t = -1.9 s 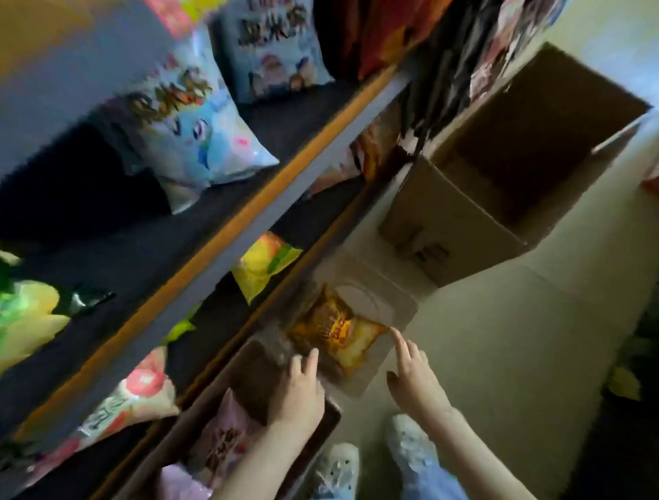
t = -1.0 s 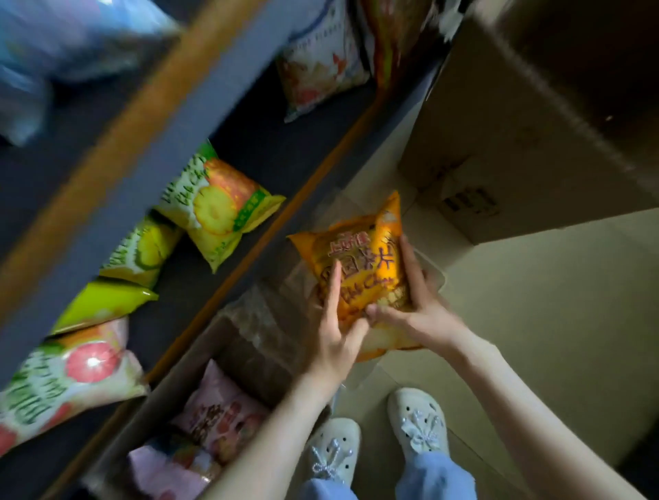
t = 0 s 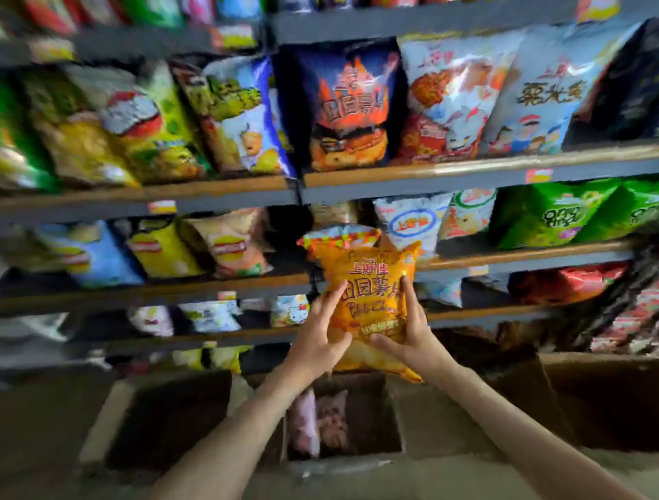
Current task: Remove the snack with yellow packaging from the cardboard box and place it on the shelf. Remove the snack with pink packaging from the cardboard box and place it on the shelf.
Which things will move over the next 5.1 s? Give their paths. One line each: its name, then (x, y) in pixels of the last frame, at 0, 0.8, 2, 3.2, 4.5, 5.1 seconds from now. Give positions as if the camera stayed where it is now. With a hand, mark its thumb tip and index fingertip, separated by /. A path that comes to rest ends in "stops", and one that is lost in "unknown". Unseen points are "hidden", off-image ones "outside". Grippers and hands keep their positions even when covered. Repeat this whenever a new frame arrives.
yellow potato chip bag: (368, 304) outside (4, 260) outside outside hidden
left hand: (353, 329)/(348, 280) outside (12, 290)/outside outside (114, 337)/(126, 315) (291, 376)/(296, 358)
right hand: (370, 337)/(407, 274) outside/(3, 263) outside/(54, 253) (4, 284)/(20, 244) (126, 340)/(147, 308) (350, 415)/(368, 379)

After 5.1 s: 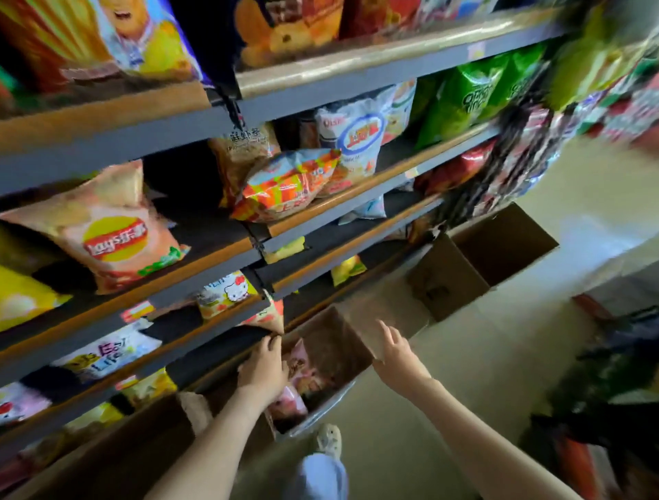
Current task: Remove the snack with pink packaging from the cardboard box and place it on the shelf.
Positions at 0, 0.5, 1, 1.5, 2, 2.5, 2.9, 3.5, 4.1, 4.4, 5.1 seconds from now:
pink corn stick bag: (286, 402) (286, 402) (282, 383) (312, 368) (327, 356) (466, 251) (551, 134) outside outside outside outside
left hand: (287, 357)/(279, 335) (286, 363)/(269, 350) (291, 379)/(269, 370) (306, 371)/(302, 360) (325, 354)/(310, 342) (463, 245)/(449, 219) (537, 173)/(554, 115) (599, 6)/outside outside outside outside
right hand: (377, 360)/(376, 317) (348, 345)/(337, 320) (301, 381)/(306, 357) (313, 376)/(330, 346) (327, 361)/(340, 334) (463, 269)/(489, 228) (537, 185)/(557, 125) (614, 7)/(611, 19) outside outside outside

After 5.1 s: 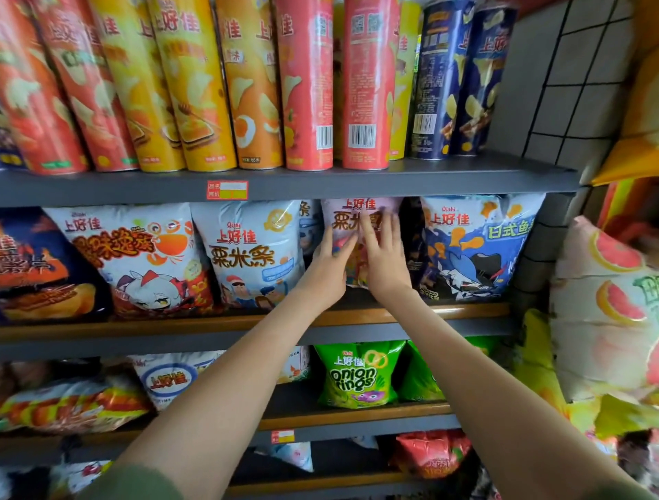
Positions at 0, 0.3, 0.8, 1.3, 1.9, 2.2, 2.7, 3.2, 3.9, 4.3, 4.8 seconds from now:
pink corn stick bag: outside outside outside outside outside outside outside (150, 454) (383, 273) (374, 248) (368, 251)
left hand: (339, 269)/(355, 227) (344, 276)/(355, 232) (296, 327)/(308, 303) outside outside outside outside outside/(79, 469) (338, 328)/(312, 278) (350, 288)/(338, 238) (348, 286)/(343, 241)
right hand: (374, 262)/(370, 209) (361, 270)/(365, 213) (311, 308)/(320, 282) outside outside outside outside outside/(175, 439) (370, 314)/(396, 289) (382, 297)/(421, 239) (374, 299)/(408, 237)

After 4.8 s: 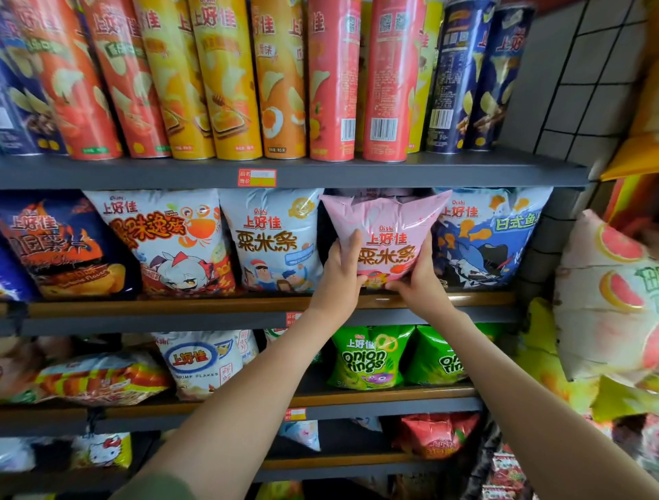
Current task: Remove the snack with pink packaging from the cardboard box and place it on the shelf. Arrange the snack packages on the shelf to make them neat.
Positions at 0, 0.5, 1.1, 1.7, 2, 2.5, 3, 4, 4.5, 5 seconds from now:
pink corn stick bag: (384, 239) (385, 237) (394, 250) stops
left hand: (364, 272)/(362, 229) (369, 252)/(357, 207) (274, 347)/(280, 316) outside outside outside outside outside outside outside
right hand: (387, 285)/(421, 227) (382, 250)/(434, 208) (283, 345)/(286, 322) outside outside outside outside outside outside outside

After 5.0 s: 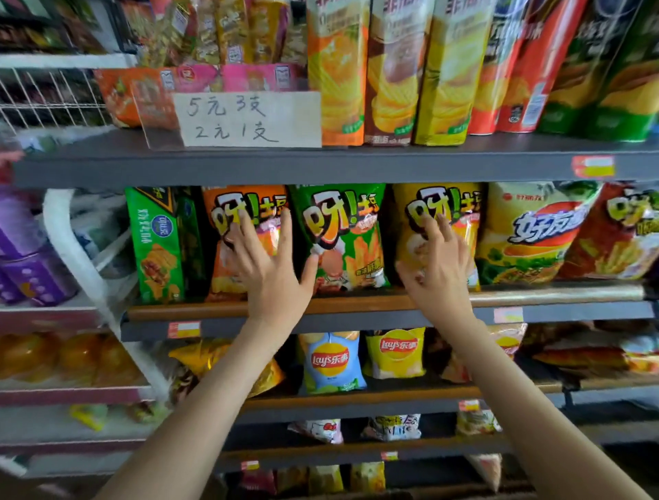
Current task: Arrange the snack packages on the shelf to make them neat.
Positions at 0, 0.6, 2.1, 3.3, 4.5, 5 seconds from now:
left hand: (314, 252)/(284, 210) (379, 273)/(369, 220) (612, 264)/(604, 215) outside outside outside
right hand: (396, 260)/(425, 214) (428, 269)/(455, 221) (653, 246)/outside outside outside outside

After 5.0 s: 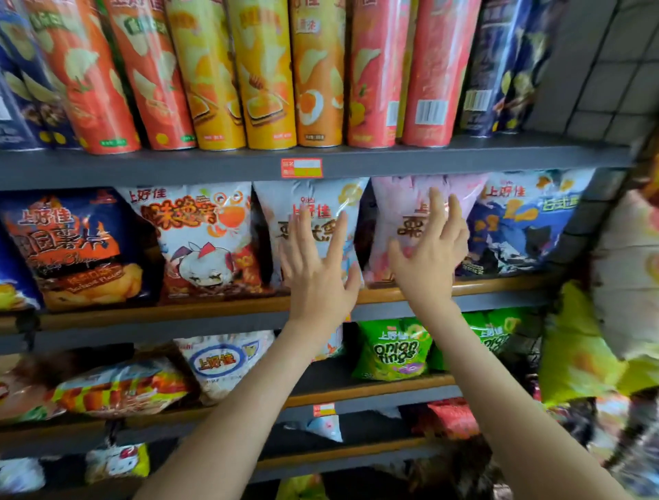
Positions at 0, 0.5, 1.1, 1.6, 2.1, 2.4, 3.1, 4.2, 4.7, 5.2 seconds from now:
pink corn stick bag: (422, 227) (406, 224) (411, 232) (411, 232) (411, 232) (411, 232) (411, 232) hidden hidden hidden
orange striped prawn cracker bag: (118, 388) (118, 388) (118, 388) (118, 388) (118, 388) (118, 388) (118, 388) (118, 388) (145, 369) (130, 372)
left hand: (353, 262)/(341, 215) (413, 247)/(376, 196) (418, 312)/(429, 276) (399, 374)/(382, 328) (365, 364)/(361, 331) (262, 383)/(225, 363) (256, 370)/(223, 345) (134, 435)/(101, 432) (128, 381)/(105, 350) (63, 421)/(44, 386)
right hand: (394, 234)/(434, 191) (414, 221)/(456, 174) (493, 252)/(553, 228) (394, 356)/(432, 318) (392, 360)/(420, 342) (297, 362)/(338, 330) (295, 343)/(335, 318) (164, 428)/(180, 390) (160, 354)/(186, 341) (120, 417)/(139, 380)

